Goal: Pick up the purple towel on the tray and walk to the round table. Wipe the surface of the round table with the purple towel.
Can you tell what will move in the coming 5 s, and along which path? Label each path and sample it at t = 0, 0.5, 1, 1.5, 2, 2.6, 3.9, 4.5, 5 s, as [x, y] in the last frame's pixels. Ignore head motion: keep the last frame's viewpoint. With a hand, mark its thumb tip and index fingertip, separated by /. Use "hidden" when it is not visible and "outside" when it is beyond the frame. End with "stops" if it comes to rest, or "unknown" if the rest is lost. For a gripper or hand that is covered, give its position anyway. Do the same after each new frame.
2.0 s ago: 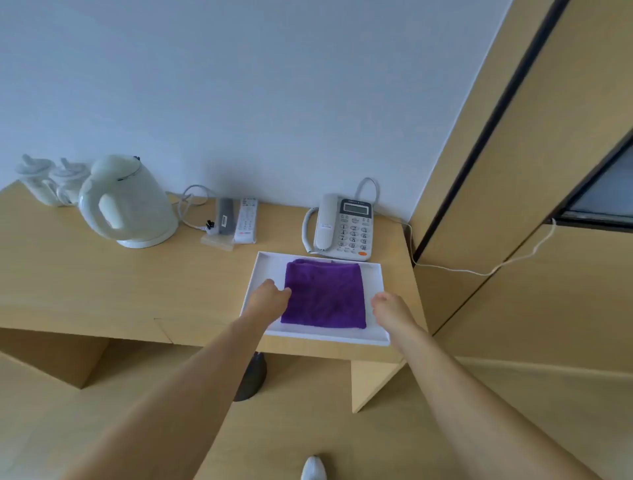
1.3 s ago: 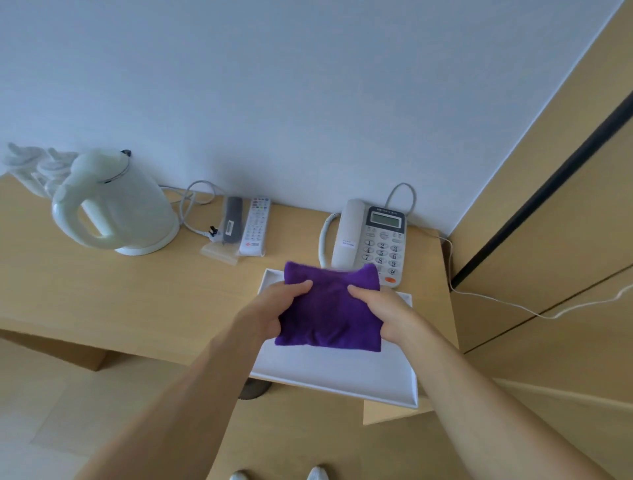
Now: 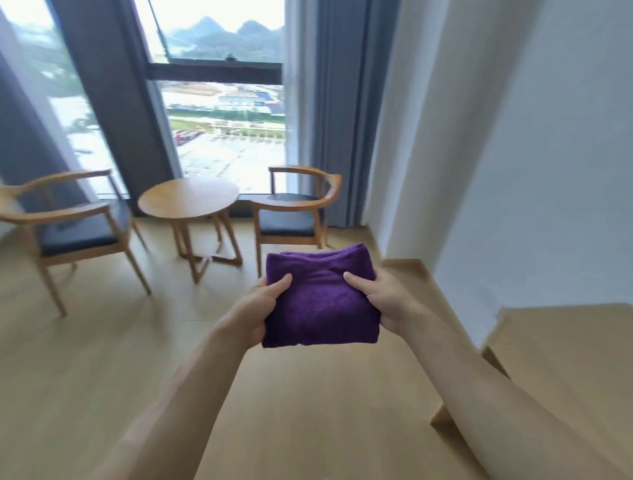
purple towel: [321, 298] [195, 213] [153, 175] [168, 157] [173, 145] [182, 152] [176, 186] [170, 184] [192, 181]
left hand: [292, 278]/[297, 276] [169, 199]/[172, 201] [135, 165]/[137, 164] [154, 148]/[155, 148] [160, 137]/[162, 139] [172, 147]/[175, 147] [183, 184]/[179, 181] [176, 183]/[173, 180] [198, 182]/[198, 177]
right hand: [343, 275]/[339, 271] [206, 195]/[207, 194] [162, 163]/[164, 163] [176, 147]/[178, 148] [179, 137]/[180, 137] [191, 149]/[188, 147] [199, 189]/[202, 183] [200, 191]/[203, 186] [204, 187]/[204, 187]

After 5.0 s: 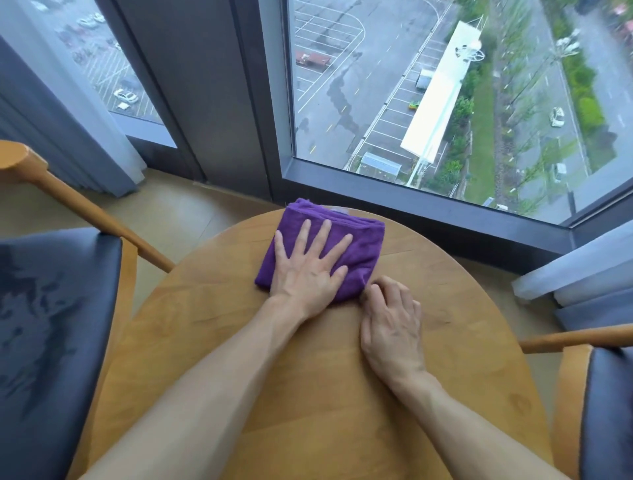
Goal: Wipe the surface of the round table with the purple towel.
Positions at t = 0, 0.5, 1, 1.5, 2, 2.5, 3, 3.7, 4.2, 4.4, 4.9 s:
purple towel: [322, 251] [297, 242] [277, 287] [329, 253] [220, 292] [209, 343] [258, 387] [259, 344] [328, 308] [373, 283] [330, 269]
left hand: [345, 264]/[347, 232] [337, 235]/[312, 210] [285, 302]/[304, 274] [365, 257]/[350, 227] [237, 305]/[241, 271] [200, 371]/[231, 334] [260, 427]/[288, 381] [211, 310]/[234, 280] [237, 309]/[212, 282] [257, 292]/[221, 275] [261, 280]/[257, 255]
right hand: [370, 313]/[367, 301] [389, 263]/[392, 235] [359, 261]/[362, 233] [371, 261]/[367, 238] [366, 288]/[373, 267] [306, 291]/[313, 281] [298, 291]/[309, 278] [275, 308]/[299, 275] [289, 305]/[315, 264] [335, 269]/[367, 242] [295, 271]/[300, 235]

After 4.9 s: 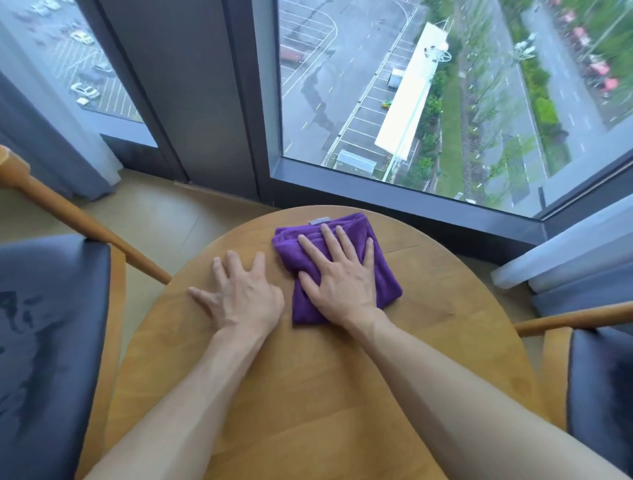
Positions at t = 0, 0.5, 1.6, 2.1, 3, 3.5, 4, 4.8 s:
purple towel: [337, 268] [429, 259] [406, 338] [495, 381] [483, 469] outside outside outside
left hand: [268, 283]/[262, 258] [324, 272]/[308, 239] [313, 272]/[306, 243] [361, 310]/[358, 280] [383, 346]/[370, 320] [421, 420]/[418, 381] outside outside
right hand: [302, 272]/[305, 236] [387, 241]/[403, 215] [350, 336]/[367, 295] [439, 370]/[465, 330] outside/[444, 421] outside [484, 477]/[483, 442] outside/[479, 476]

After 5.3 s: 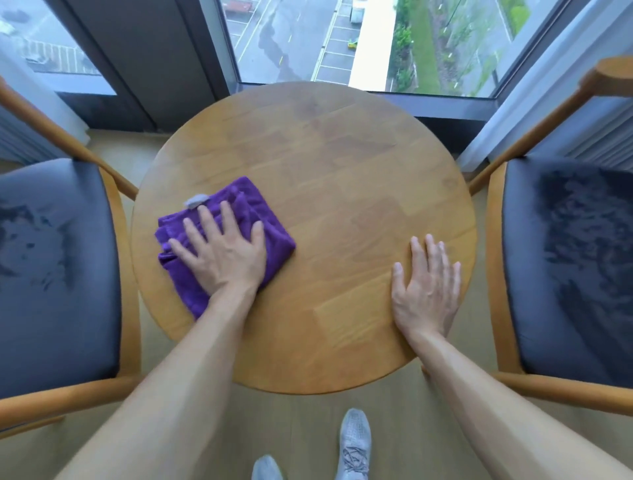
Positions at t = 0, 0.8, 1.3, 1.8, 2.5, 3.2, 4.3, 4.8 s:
purple towel: [224, 245] [210, 243] [293, 218] [251, 148] [236, 114] [315, 97] [440, 168] [464, 252]
left hand: [259, 226]/[225, 211] [245, 228]/[213, 217] [305, 226]/[307, 203] [283, 142]/[254, 127] [253, 98]/[238, 101] [260, 111]/[252, 96] [409, 146]/[402, 120] [427, 210]/[428, 181]
right hand: [400, 264]/[418, 240] [409, 250]/[409, 223] [378, 231]/[377, 202] [356, 188]/[359, 166] [331, 149]/[332, 126] [279, 91]/[293, 72] [437, 133]/[443, 163] [479, 200]/[463, 230]

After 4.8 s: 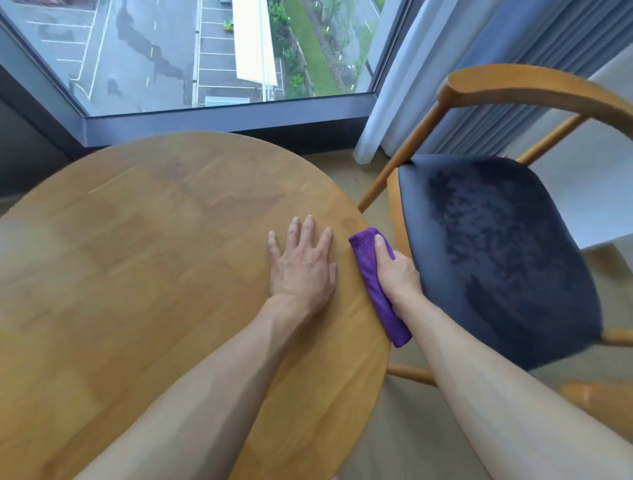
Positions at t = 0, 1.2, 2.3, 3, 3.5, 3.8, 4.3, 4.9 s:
purple towel: [380, 286] outside outside outside outside outside outside [35, 224]
left hand: [333, 259]/[327, 226] outside outside outside [2, 479]/outside outside outside [55, 179]/[35, 201]
right hand: [380, 234]/[374, 259] outside outside [200, 406]/[196, 370] [94, 381]/[84, 344] [89, 383]/[76, 343] [96, 386]/[76, 347] [79, 246]/[73, 223]

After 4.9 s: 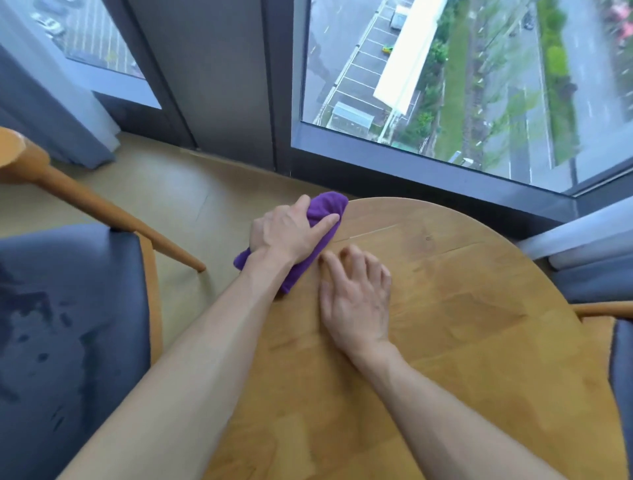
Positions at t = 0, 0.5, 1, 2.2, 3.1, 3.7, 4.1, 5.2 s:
purple towel: [297, 241] [373, 209] [420, 211] [396, 241] [411, 323] [537, 434] [308, 375] outside
left hand: [335, 214]/[303, 220] [423, 191]/[390, 203] [473, 205]/[443, 208] [416, 246]/[409, 217] [423, 360]/[414, 313] outside/[599, 435] [344, 416]/[343, 358] outside/[272, 454]
right hand: [327, 282]/[328, 257] [398, 240]/[404, 227] [497, 232]/[490, 226] [500, 267]/[497, 243] [521, 326]/[520, 299] [612, 438]/[610, 400] [506, 446]/[513, 404] outside/[523, 442]

